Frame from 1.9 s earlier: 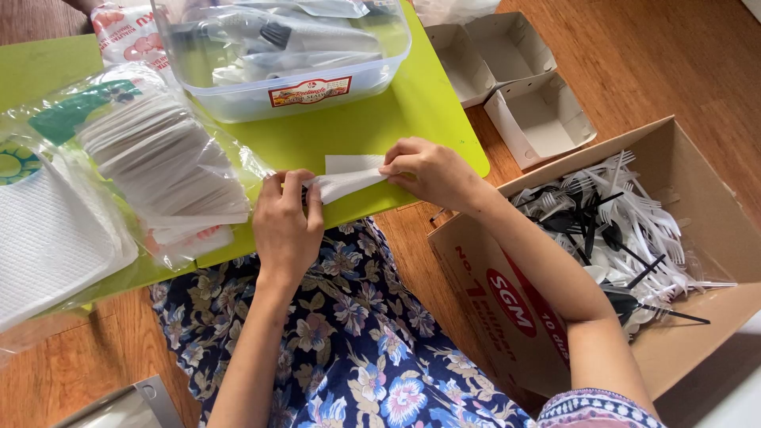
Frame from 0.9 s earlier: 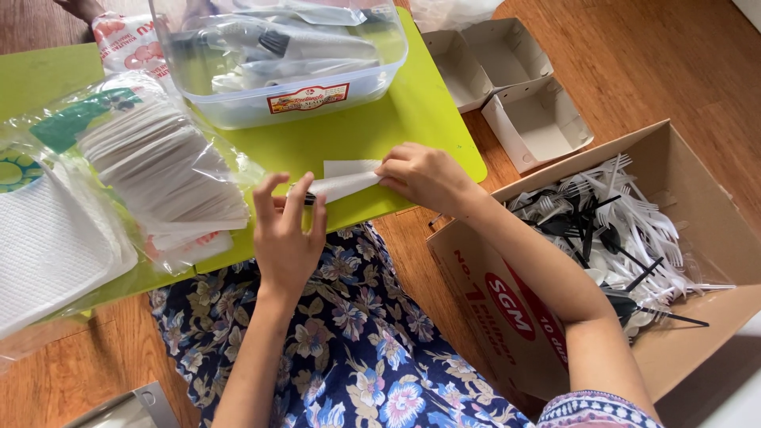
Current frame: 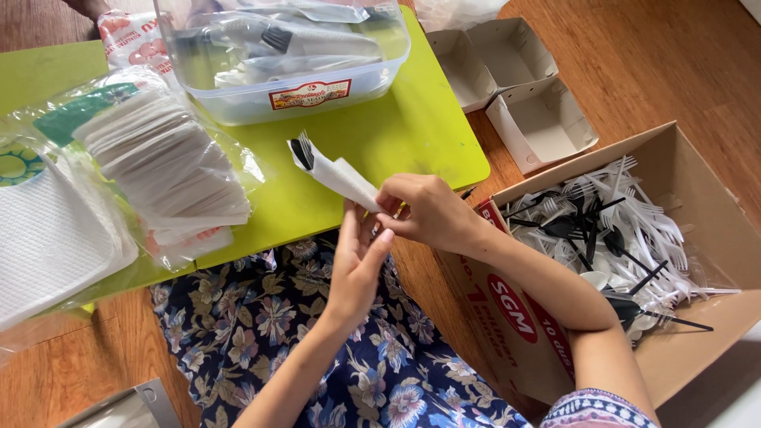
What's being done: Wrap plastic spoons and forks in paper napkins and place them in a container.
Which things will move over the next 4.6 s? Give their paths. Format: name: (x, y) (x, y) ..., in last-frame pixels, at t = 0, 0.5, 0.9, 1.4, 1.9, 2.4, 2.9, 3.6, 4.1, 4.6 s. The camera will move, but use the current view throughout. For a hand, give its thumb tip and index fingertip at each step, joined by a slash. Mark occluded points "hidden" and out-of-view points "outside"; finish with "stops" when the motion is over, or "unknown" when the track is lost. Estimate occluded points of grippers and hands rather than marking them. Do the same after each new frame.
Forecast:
black plastic spoon and fork wrapped in white napkin: (341, 178) (301, 195) (270, 194) (277, 216) (275, 217) (276, 215) (283, 223) (266, 214) (245, 219) (251, 221)
left hand: (393, 229)/(361, 184) (328, 188)/(336, 166) (295, 172)/(305, 165) (325, 203)/(324, 224) (308, 203)/(307, 228) (308, 201)/(308, 229) (314, 209)/(311, 239) (300, 197)/(300, 228) (270, 197)/(269, 234) (282, 200)/(281, 236)
right hand: (375, 215)/(382, 210) (357, 214)/(347, 203) (367, 199)/(351, 195) (361, 239)/(349, 230) (348, 255)/(334, 266) (356, 270)/(347, 262) (358, 265)/(347, 272) (355, 273)/(347, 275) (353, 273)/(348, 279) (350, 275)/(354, 280)

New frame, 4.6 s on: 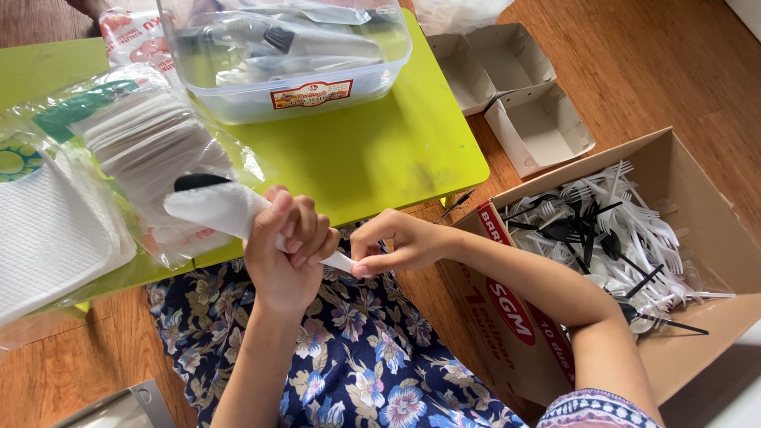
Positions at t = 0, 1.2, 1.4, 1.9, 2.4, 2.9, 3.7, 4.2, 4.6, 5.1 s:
black plastic spoon and fork wrapped in white napkin: (256, 219) (276, 209) (313, 220) (299, 210) (301, 213) (368, 209) (377, 201) (354, 205) (354, 220) (361, 226)
left hand: (287, 198)/(285, 234) (305, 192)/(300, 223) (345, 205)/(339, 236) (331, 196)/(319, 228) (331, 195)/(324, 229) (364, 227)/(346, 215) (367, 225)/(370, 248) (353, 218)/(350, 232) (358, 235)/(351, 240) (354, 244)/(353, 234)
right hand: (352, 274)/(356, 279) (351, 276)/(347, 249) (363, 287)/(353, 281) (347, 285)/(354, 282) (348, 274)/(345, 272) (359, 232)/(357, 203) (374, 201)/(371, 184) (357, 223)/(346, 203) (364, 224)/(360, 218) (365, 233)/(358, 223)

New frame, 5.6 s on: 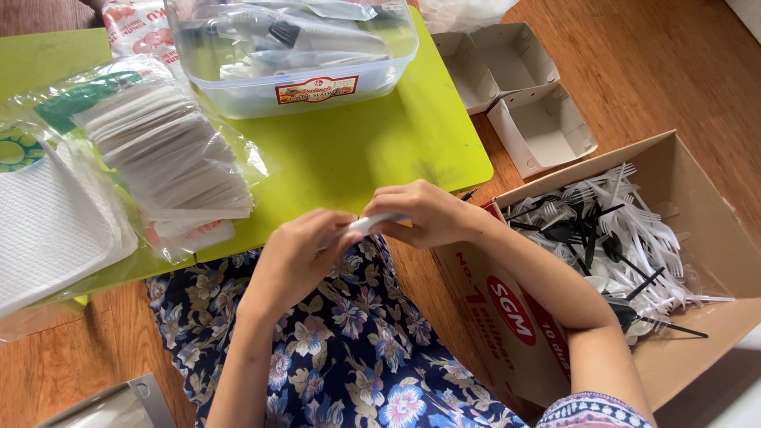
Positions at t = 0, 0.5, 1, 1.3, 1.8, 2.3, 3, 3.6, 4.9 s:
black plastic spoon and fork wrapped in white napkin: (371, 222) (357, 206) (358, 219) (349, 231) (340, 221) (339, 224) (343, 204) (369, 175) (401, 192)
clear plastic sleeve: hidden hidden hidden hidden hidden (202, 249) (227, 261) (289, 261) (295, 270)
left hand: (351, 238)/(357, 226) (295, 206)/(285, 190) (298, 221)/(290, 208) (274, 251)/(265, 217) (200, 273)/(203, 254) (210, 265)/(212, 246) (329, 263)/(325, 262) (326, 207)/(318, 165) (324, 221)/(334, 206)
right hand: (375, 230)/(365, 227) (374, 213)/(367, 204) (378, 221)/(375, 219) (366, 230)/(367, 232) (358, 222)/(353, 222) (358, 232)/(352, 222) (361, 209)/(355, 208) (385, 180)/(377, 174) (420, 197)/(416, 190)

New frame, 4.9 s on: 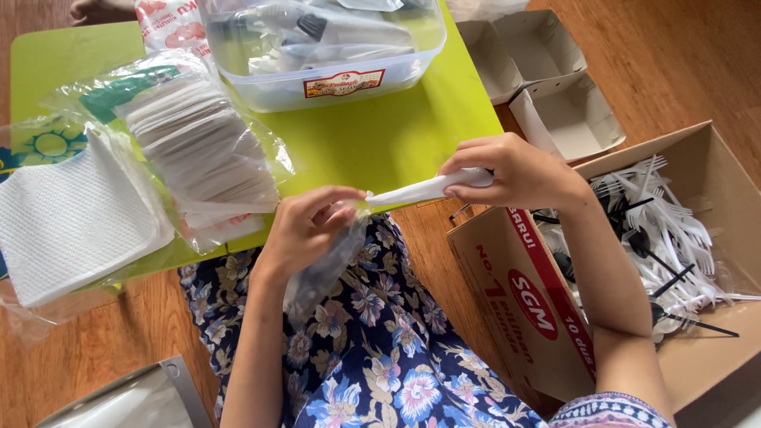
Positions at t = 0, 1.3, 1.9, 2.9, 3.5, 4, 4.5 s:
black plastic spoon and fork wrapped in white napkin: (430, 188) (426, 212) (416, 221) (395, 207) (366, 212) (359, 225) (352, 239)
clear plastic sleeve: (325, 264) (328, 262) (350, 234) (358, 240) (347, 230) (350, 235) (345, 243)
left hand: (353, 216)/(363, 201) (368, 234)/(357, 214) (372, 233)/(363, 214) (379, 228)/(374, 196) (380, 220)/(360, 187) (379, 222)/(364, 185) (366, 200)/(347, 165)
right hand: (450, 193)/(445, 186) (448, 217)/(445, 213) (442, 228)/(441, 218) (438, 205)/(420, 159) (399, 208)/(390, 201) (390, 216)/(377, 211) (394, 227)/(375, 174)

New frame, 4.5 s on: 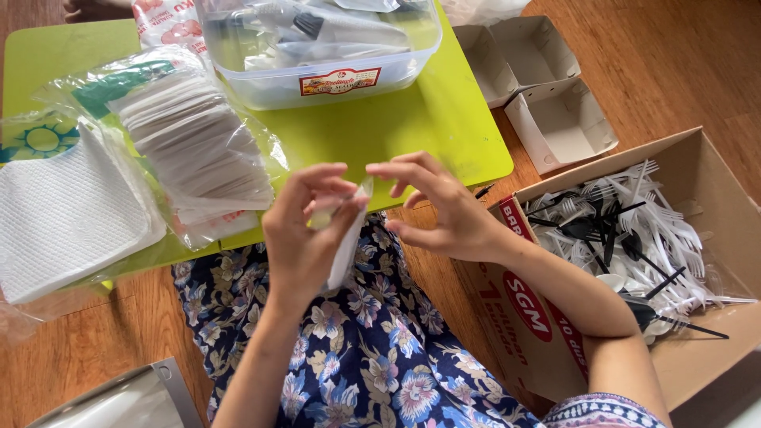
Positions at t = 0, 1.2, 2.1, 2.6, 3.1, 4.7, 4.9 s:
black plastic spoon and fork wrapped in white napkin: (348, 238) (353, 102) (365, 94) (377, 100) (370, 93) hidden hidden
clear plastic sleeve: (341, 241) (349, 110) (360, 108) (371, 115) (362, 107) hidden hidden
left hand: (363, 199)/(344, 164) (295, 45)/(250, 37) (290, 70)/(286, 69) (295, 84)/(293, 79) (290, 61)/(293, 59) unknown
right hand: (390, 226)/(371, 172) (421, 150)/(417, 144) (448, 125)/(437, 127) (460, 127)/(466, 128) (449, 138)/(439, 129) (432, 135)/(411, 122) (431, 134)/(409, 122)

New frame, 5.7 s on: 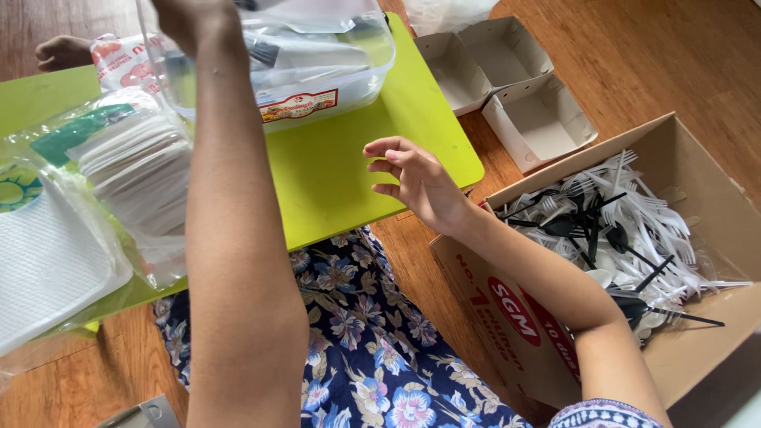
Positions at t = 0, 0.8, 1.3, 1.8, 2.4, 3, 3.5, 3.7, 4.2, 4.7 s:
black plastic spoon and fork wrapped in white napkin: (297, 10) (293, 25) (280, 27) (288, 30) hidden hidden hidden hidden hidden hidden
clear plastic sleeve: (297, 14) (290, 29) (277, 31) (288, 34) hidden hidden hidden hidden hidden hidden
left hand: outside (244, 3)/outside (224, 5)/outside outside (635, 190)/(666, 190) (604, 222)/(616, 221) (564, 243)/(573, 233) (589, 220)/(600, 212) (604, 192)/(621, 187) (570, 205)/(581, 195)
right hand: (391, 154)/(369, 145) (277, 30)/(301, 2) (306, 28)/outside (294, 27)/outside (679, 208)/(708, 185) (663, 194)/(676, 186) (643, 220)/(643, 221) (589, 252)/(579, 241) (576, 268)/(568, 261) (593, 231)/(585, 224)

